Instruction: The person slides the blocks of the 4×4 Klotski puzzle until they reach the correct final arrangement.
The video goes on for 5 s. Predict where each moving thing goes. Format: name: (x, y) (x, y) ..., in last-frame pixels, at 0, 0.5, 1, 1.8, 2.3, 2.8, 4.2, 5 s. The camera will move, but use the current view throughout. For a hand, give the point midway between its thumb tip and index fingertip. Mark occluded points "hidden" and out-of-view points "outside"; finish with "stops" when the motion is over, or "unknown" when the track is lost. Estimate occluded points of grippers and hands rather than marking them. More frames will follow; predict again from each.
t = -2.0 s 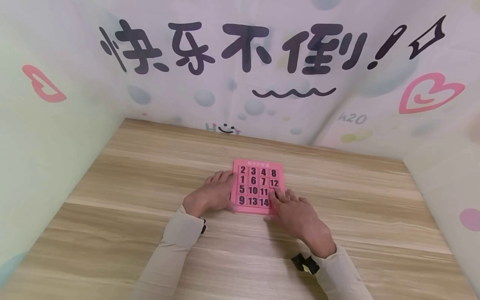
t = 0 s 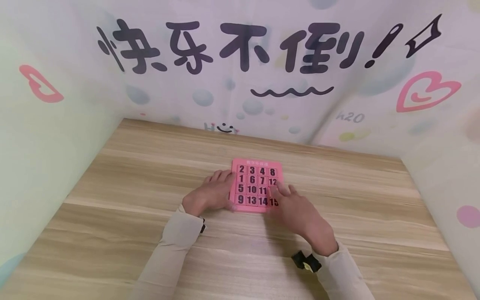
pink number 12 tile: (272, 182) (274, 182) (273, 184) (273, 188) (273, 191) (273, 192) hidden (275, 193)
right hand: (268, 197) (265, 190) (266, 194) (265, 198) (265, 201) (265, 202) (263, 182) (263, 185)

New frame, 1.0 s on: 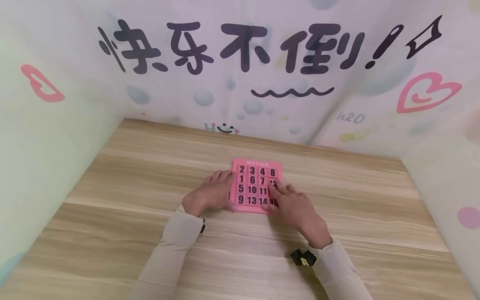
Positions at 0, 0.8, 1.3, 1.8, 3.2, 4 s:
right hand: (266, 195) (265, 199) (265, 201) (266, 203) (264, 182) (263, 185)

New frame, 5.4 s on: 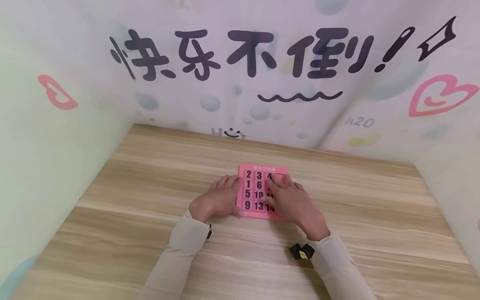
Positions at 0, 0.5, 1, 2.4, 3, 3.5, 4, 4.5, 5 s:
pink number 4 tile: (269, 177) (270, 177) (272, 176) (280, 177) stops
pink number 3 tile: (259, 176) (259, 176) (259, 176) (259, 176) (258, 175) (261, 175) (264, 176) (268, 176) (270, 176)
right hand: (263, 188) (264, 188) (266, 187) (274, 187) (257, 182) (254, 184) (256, 183) (260, 185) (263, 186)

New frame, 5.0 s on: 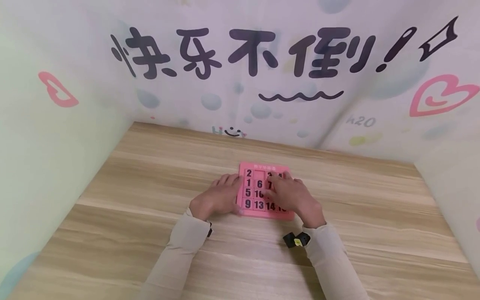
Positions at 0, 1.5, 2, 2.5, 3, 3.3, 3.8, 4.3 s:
pink number 2 tile: (249, 173) (253, 174) (259, 174) stops
right hand: (264, 185) (248, 183) (253, 183) (248, 190) (243, 196) (243, 193) (244, 189) unknown

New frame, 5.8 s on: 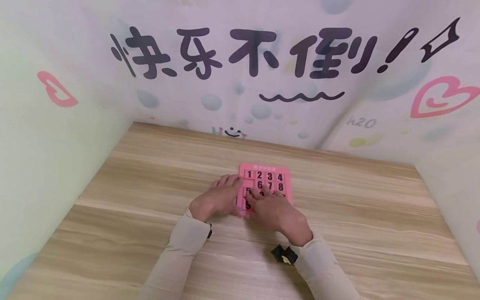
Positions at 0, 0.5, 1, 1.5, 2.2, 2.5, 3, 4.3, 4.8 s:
pink number 9 tile: (247, 205) (247, 205) (247, 205) (247, 205) (248, 203) (248, 204) (248, 200) hidden (249, 194)
right hand: (244, 204) (244, 200) (249, 194) (249, 198) (251, 214) stops

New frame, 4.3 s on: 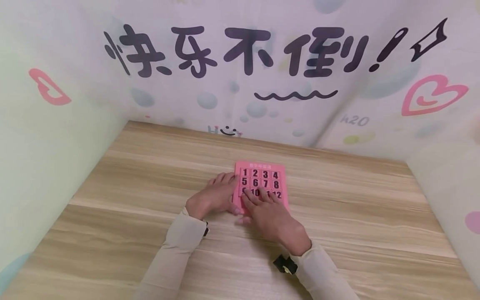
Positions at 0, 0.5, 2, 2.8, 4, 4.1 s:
pink number 14 tile: hidden (267, 204) hidden (266, 205) (255, 204) (255, 204)
pink number 13 tile: hidden (255, 203) (244, 202) stops

